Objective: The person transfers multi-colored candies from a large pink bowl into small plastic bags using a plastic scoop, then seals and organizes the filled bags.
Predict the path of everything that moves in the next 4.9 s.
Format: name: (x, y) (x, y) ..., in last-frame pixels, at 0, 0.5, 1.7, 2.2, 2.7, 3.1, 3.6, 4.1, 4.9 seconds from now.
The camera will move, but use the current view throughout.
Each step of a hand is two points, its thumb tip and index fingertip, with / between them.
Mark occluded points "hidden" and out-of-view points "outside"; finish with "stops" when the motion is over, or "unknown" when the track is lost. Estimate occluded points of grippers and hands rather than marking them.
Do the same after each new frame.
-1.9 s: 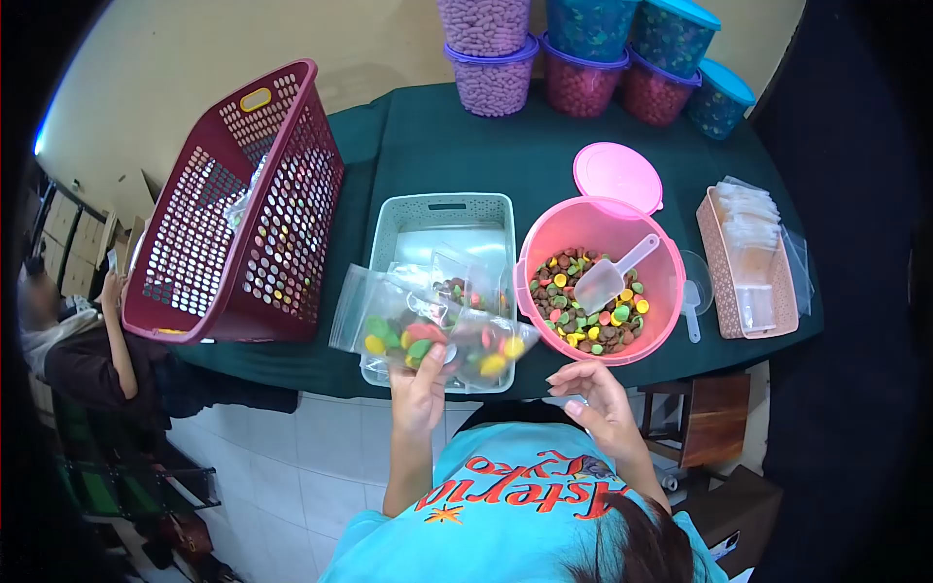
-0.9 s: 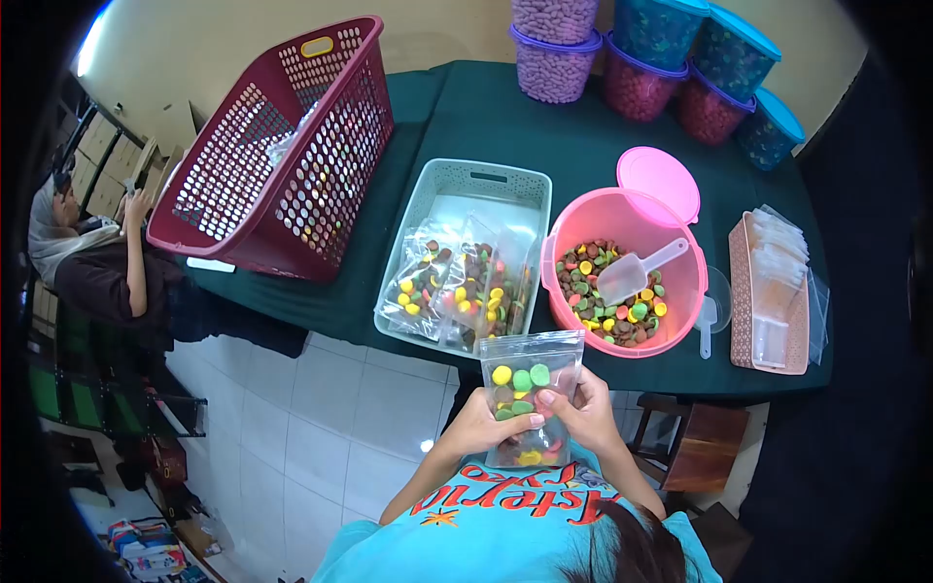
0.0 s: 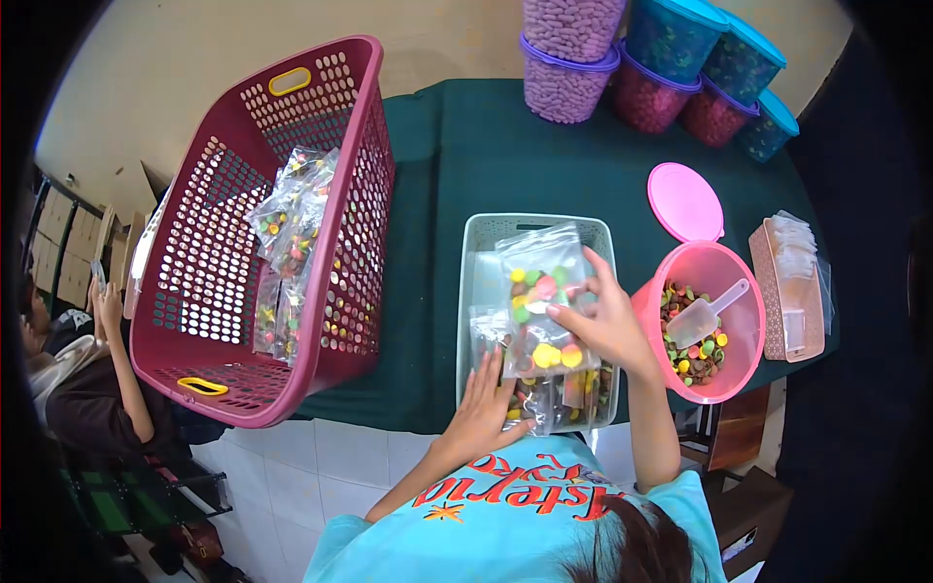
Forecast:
clear zip bag filled with candies: (547, 302) (494, 278) (490, 245) (498, 258) (507, 252) stops
clear zip bag: hidden hidden hidden hidden hidden hidden hidden (803, 328) (842, 308)
right hand: (560, 307)/(589, 256) (493, 277)/(505, 255) (522, 253)/(517, 247) (528, 268)/(528, 267) (530, 275)/(542, 264) (523, 355)/(523, 324) (772, 407)/(766, 380) (795, 331)/(800, 321) (837, 333)/(835, 323)

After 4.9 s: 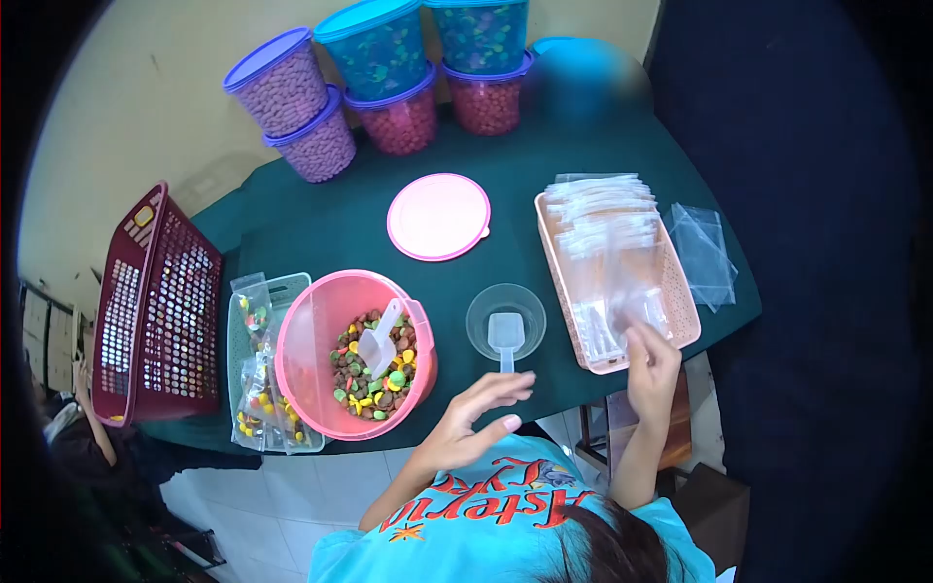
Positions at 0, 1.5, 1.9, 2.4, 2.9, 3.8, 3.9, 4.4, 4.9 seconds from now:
clear zip bag: (636, 289) (294, 357) (268, 393) (270, 400) (238, 396) (238, 390) (237, 385) (251, 359) (242, 347)
translucent plastic scoop: (380, 343) (380, 343) (380, 343) (380, 343) (379, 348) (351, 392) (356, 390) (347, 388) (342, 378)
left hand: (522, 428)/(533, 379) (322, 411)/(308, 399) (238, 426)/(309, 369) (282, 427)/(303, 375) (205, 392)/(245, 347) (215, 397)/(234, 350) (214, 393)/(236, 346) (235, 368)/(271, 321) (240, 370)/(268, 335)
right hand: (631, 334)/(624, 317) (333, 390)/(306, 359) (308, 416)/(284, 408) (293, 417)/(282, 400) (386, 348)/(363, 328) (366, 401)/(345, 396) (371, 401)/(350, 396) (363, 408)/(345, 403) (352, 401)/(337, 395)

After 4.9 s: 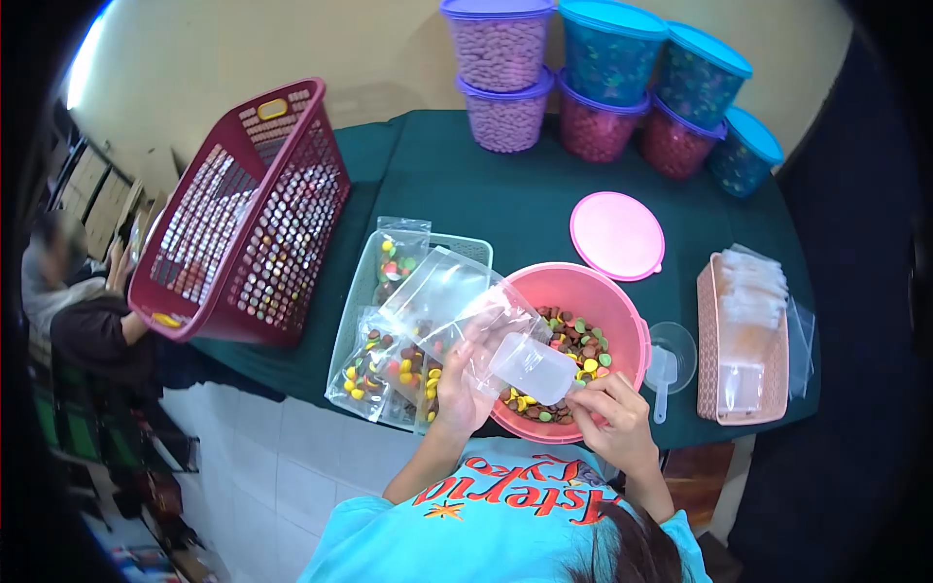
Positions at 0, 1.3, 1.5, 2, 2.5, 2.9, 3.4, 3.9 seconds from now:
clear zip bag: (464, 313) (517, 288) (524, 292) (505, 317) (469, 297) (527, 346) (510, 402) (522, 441)
translucent plastic scoop: (541, 373) (530, 331) (538, 338) (522, 342) (478, 316) (537, 357) (529, 402) (539, 437)
left hand: (464, 343)/(498, 308) (529, 344)/(551, 324) (537, 354)/(555, 328) (547, 390)/(549, 362) (518, 372)/(516, 335) (411, 309)/(418, 263) (471, 389)/(460, 370) (405, 408)/(557, 398)
right hand: (578, 404)/(576, 397) (527, 430)/(544, 363) (539, 431)/(556, 365) (563, 419)/(564, 391) (569, 400)/(570, 382) (609, 407)/(603, 397) (605, 406)/(602, 398) (608, 414)/(606, 396)

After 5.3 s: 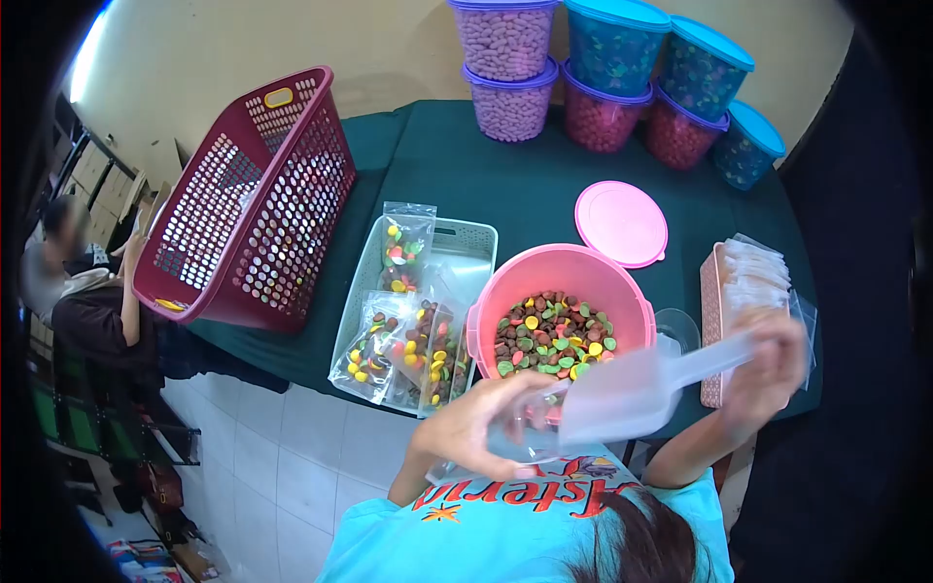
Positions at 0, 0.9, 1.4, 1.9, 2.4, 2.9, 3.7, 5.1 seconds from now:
clear zip bag: (503, 434) (460, 399) (463, 413) (465, 398) (457, 394) (466, 403) (465, 397) (485, 373)
translucent plastic scoop: (641, 389) (569, 297) (556, 309) (555, 306) (536, 308) (522, 305) (521, 329) (565, 332)
left hand: (525, 477)/(557, 382) (447, 430)/(509, 355) (455, 427)/(497, 355) (441, 421)/(495, 350) (431, 403)/(492, 353) (448, 424)/(491, 354) (444, 422)/(495, 357) (505, 415)/(489, 337)
right hand: (756, 346)/(752, 331) (580, 316)/(581, 301) (562, 311)/(564, 307) (567, 310)/(568, 308) (566, 318)/(566, 312) (544, 305)/(546, 308) (551, 332)/(549, 328) (609, 316)/(587, 318)

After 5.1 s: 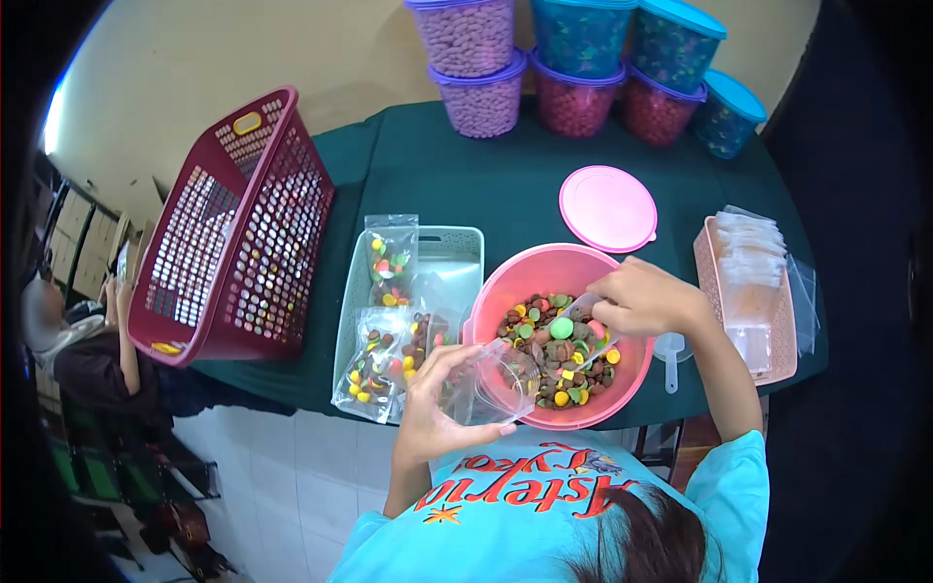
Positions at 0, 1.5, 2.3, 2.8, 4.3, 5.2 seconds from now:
clear zip bag: (484, 386) (510, 391) (470, 419) (430, 412) (502, 389) (506, 380)
translucent plastic scoop: (561, 332) (548, 357) (600, 321) (552, 321) (571, 331) (577, 337)
left hand: (509, 426)/(483, 349) (548, 415)/(513, 340) (452, 476)/(479, 360) (360, 420)/(451, 345) (533, 424)/(493, 345) (536, 418)/(503, 332)
right hand: (605, 312)/(583, 315) (590, 343)/(605, 330) (638, 312)/(648, 305) (575, 317)/(571, 300) (613, 306)/(631, 303) (620, 320)/(636, 316)

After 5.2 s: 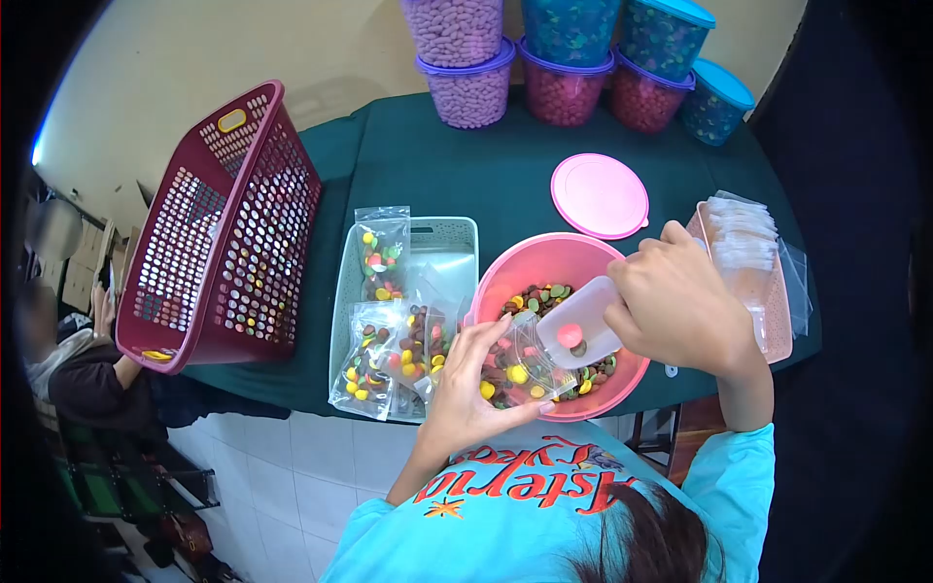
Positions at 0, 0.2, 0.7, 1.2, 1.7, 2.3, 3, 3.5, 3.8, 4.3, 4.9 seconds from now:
clear zip bag: (513, 369) (515, 369) (491, 370) (530, 353) (570, 346) (550, 355) (563, 368) (563, 370) (567, 387) (558, 386) (556, 398)
left hand: (545, 406)/(508, 319) (544, 406)/(510, 320) (528, 406)/(466, 324) (540, 361)/(462, 289) (554, 393)/(536, 298) (546, 380)/(536, 331) (573, 406)/(566, 363) (568, 400)/(567, 358) (572, 403)/(567, 361) (521, 349)/(531, 346) (549, 381)/(546, 368)
right hand: (627, 302)/(642, 297) (628, 304)/(644, 303) (617, 305)/(627, 295) (543, 380)/(548, 365) (591, 343)/(576, 327) (599, 333)/(582, 332) (605, 362)/(598, 353) (595, 360)/(586, 326) (595, 350)/(586, 323) (601, 347)/(577, 343) (574, 377)/(574, 372)

